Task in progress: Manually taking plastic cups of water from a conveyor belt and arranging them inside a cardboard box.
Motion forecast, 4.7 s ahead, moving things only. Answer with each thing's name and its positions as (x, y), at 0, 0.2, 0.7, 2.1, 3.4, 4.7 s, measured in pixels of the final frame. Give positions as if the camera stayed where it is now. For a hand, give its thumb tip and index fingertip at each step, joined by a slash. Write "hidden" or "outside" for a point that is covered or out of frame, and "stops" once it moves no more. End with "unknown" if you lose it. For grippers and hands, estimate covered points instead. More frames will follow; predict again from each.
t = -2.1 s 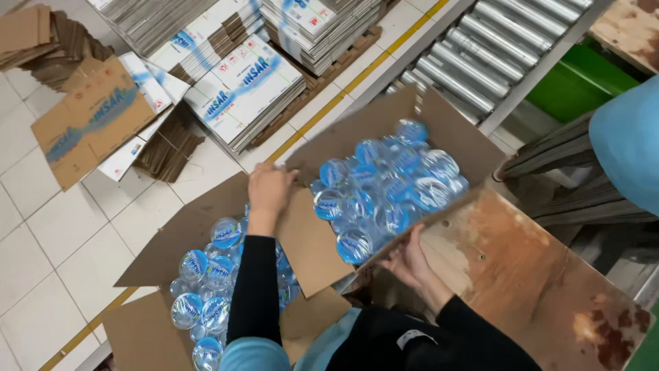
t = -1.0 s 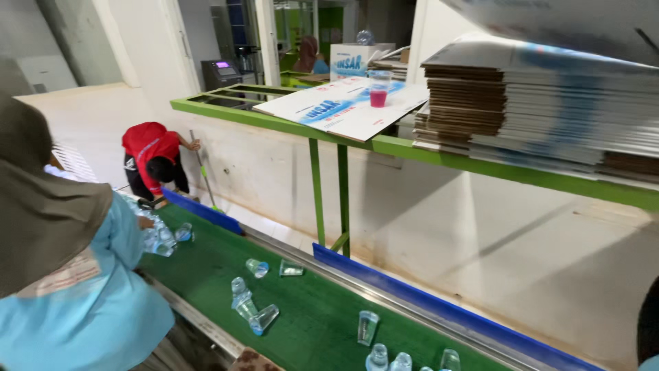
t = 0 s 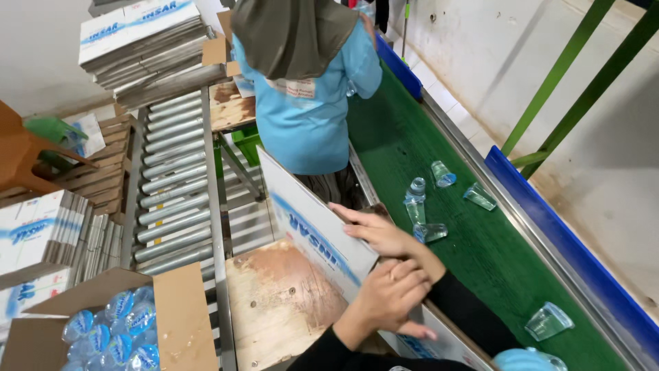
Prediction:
white INSAR cardboard box: (350, 263) (381, 237) (313, 266) (347, 263) (354, 277) (354, 277)
pair of water cups: hidden hidden hidden hidden outside (332, 252)
pair of water cups: hidden hidden hidden hidden outside (370, 273)
left hand: (437, 346)/(429, 291) (412, 344)/(369, 330) (323, 286)/(273, 259) (301, 289)/(285, 260) outside (522, 281)/(506, 279)
right hand: (344, 234)/(330, 210) (419, 188)/(390, 155) (339, 242)/(344, 207) (349, 346)/(349, 337) outside outside

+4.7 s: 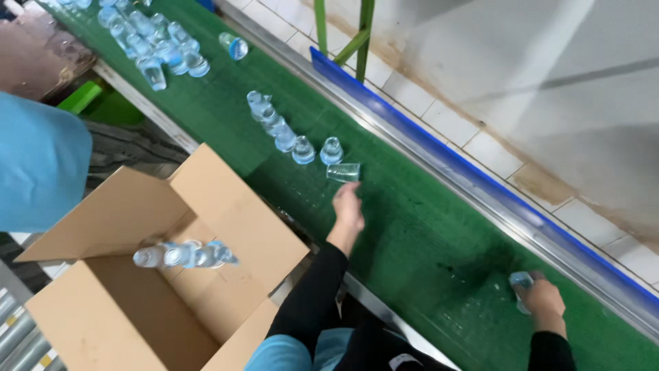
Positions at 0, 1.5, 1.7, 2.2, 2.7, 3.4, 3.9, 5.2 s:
pair of water cups: (338, 163) (207, 275) (214, 279) (196, 289) (196, 289) (196, 289) (196, 289) hidden
pair of water cups: (523, 291) (245, 281) (254, 288) stops
pair of water cups: hidden (317, 205) (317, 205) (379, 190) (217, 289) (226, 319) (209, 327) hidden
bunch of water cups: hidden (341, 233) (341, 233) (449, 240) (377, 212) (164, 201) (188, 235) hidden
left hand: (362, 184)/(354, 184) (238, 279)/(209, 261) (233, 290)/(227, 283) (403, 216)/(380, 191) (261, 300)/(233, 287) (269, 327)/(252, 311) (259, 325)/(243, 324) (193, 248)/(151, 248)
right hand: (511, 288)/(528, 279) (252, 289)/(238, 273) (279, 272)/(262, 254) (450, 242)/(451, 230) (375, 203)/(379, 194) (191, 201)/(174, 175) (242, 220)/(240, 209) (348, 214)/(355, 185)

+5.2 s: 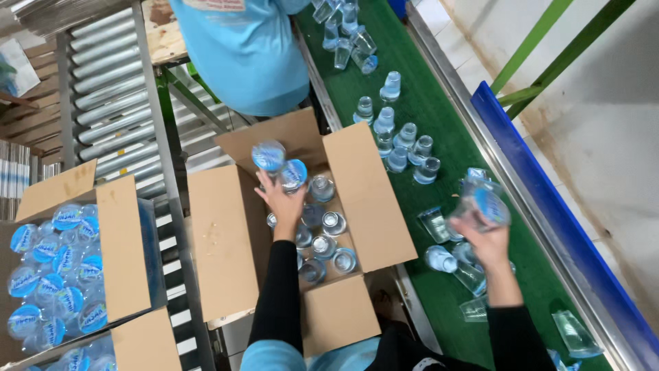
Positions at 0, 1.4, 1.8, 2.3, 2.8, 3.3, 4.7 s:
pair of water cups: (280, 167) (286, 182) (286, 182) hidden hidden hidden hidden
bunch of water cups: (481, 204) (315, 187) (315, 187) hidden hidden hidden hidden
bunch of water cups: hidden (424, 225) (426, 237) (275, 204) (278, 203) hidden hidden
bunch of water cups: hidden (506, 248) (495, 226) (312, 207) hidden hidden hidden
pair of water cups: hidden hidden hidden hidden (445, 281) (449, 283) (290, 249)
bunch of water cups: hidden hidden hidden hidden hidden (510, 352) (335, 260)
left hand: (314, 188)/(286, 172) (412, 249)/(413, 238) (422, 273)/(415, 247) (294, 233)/(277, 221) (345, 224)/(345, 205) (460, 275)/(440, 278) (314, 297)/(311, 263)
right hand: (447, 231)/(468, 208) (516, 247)/(488, 251) (499, 229)/(492, 228) (313, 236)/(317, 209) (362, 273)/(387, 248) (507, 349)/(512, 364) (375, 313)/(379, 286)

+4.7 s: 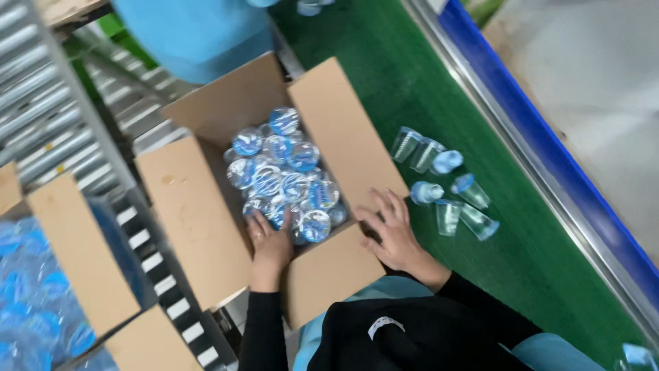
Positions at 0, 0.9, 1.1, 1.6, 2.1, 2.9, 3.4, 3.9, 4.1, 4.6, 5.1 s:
pair of water cups: (437, 177) (507, 219) (456, 217) (223, 189) (231, 195) stops
bunch of water cups: hidden (517, 248) (477, 238) (249, 161) (271, 168) stops
bunch of water cups: hidden hidden hidden hidden (411, 221) (546, 279) (392, 218) (298, 214) (298, 214) hidden hidden
pair of water cups: hidden hidden hidden hidden hidden (408, 157) (296, 245) (250, 231) stops
pair of water cups: hidden hidden hidden hidden hidden hidden hidden (436, 163) (436, 163) (460, 191) (347, 254)
bunch of water cups: hidden hidden hidden hidden hidden hidden hidden (454, 191) (454, 201) (533, 277) (393, 144)
left hand: (304, 251)/(293, 220) (512, 241)/(502, 222) (465, 238)/(456, 214) (256, 190)/(234, 189) (369, 253)/(369, 229) (429, 172)/(415, 158) (338, 267)/(312, 251) (351, 253)/(315, 225) (431, 235)/(402, 203) (455, 215)/(454, 199) (367, 284)/(368, 253)
right hand: (368, 250)/(366, 223) (508, 264)/(515, 271) (469, 252)/(482, 256) (257, 176)/(238, 155) (410, 226)/(438, 212) (529, 275)/(532, 279) (386, 219)/(406, 172) (389, 186)/(395, 175) (449, 220)/(468, 205) (531, 254)/(540, 259) (398, 156)/(406, 121)

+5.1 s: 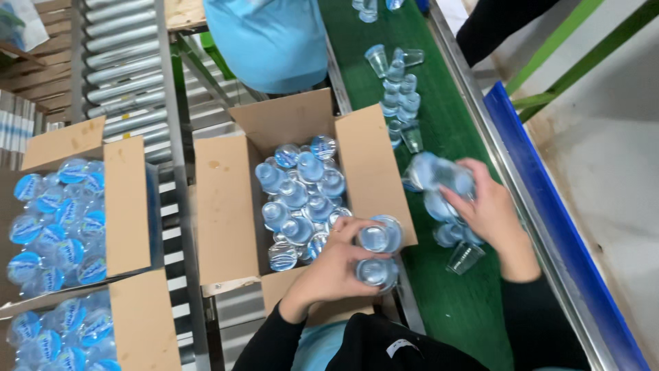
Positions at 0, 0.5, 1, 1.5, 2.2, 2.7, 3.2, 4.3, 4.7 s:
pair of water cups: (378, 254) (202, 275) (300, 263) (293, 258) (285, 252) hidden hidden hidden hidden
bunch of water cups: (441, 183) (260, 167) hidden hidden hidden hidden hidden hidden hidden
pair of water cups: hidden hidden hidden (488, 277) (487, 242) (263, 148) (273, 153) (263, 147) (263, 147)
pair of water cups: hidden hidden hidden (518, 323) (469, 332) (364, 163) (294, 117) (305, 137) (305, 137)
bunch of water cups: hidden hidden hidden hidden hidden (396, 115) (396, 115) (438, 198) (422, 221)
pair of water cups: hidden hidden hidden hidden hidden hidden hidden (497, 317) (453, 278)
left hand: (383, 293)/(393, 265) (228, 311)/(230, 285) (280, 283)/(297, 266) (462, 294)/(484, 287) (502, 259)/(481, 250) (293, 174)/(266, 156) (298, 181)/(265, 166) (420, 196)/(428, 205) (432, 235)/(423, 212)
right hand: (440, 198)/(456, 171) (259, 209)/(252, 171) (331, 279)/(334, 253) (500, 296)/(503, 297) (459, 332)/(479, 345) (342, 217)/(348, 176) (269, 129)/(278, 105) (491, 330)/(503, 307) (454, 305)/(456, 278)

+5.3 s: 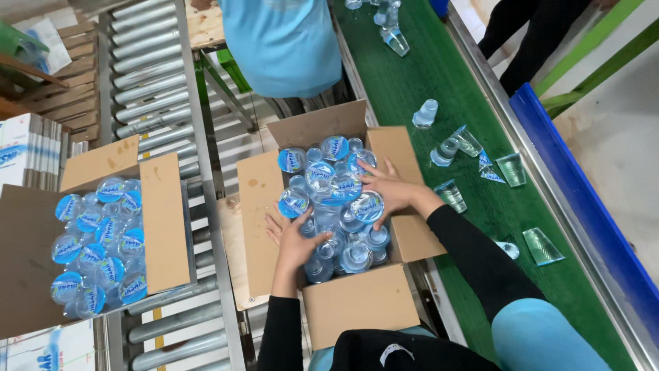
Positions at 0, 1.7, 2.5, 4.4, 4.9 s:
cardboard box full of water cups: (111, 245) (111, 245) (96, 238) hidden hidden
bunch of water cups: hidden (507, 223) (361, 232) hidden hidden
left hand: (335, 241)/(314, 213) (353, 264)/(307, 238) (172, 258)/(144, 266) unknown
right hand: (372, 241)/(362, 203) (510, 250)/(507, 217) (398, 230)/(382, 225) unknown

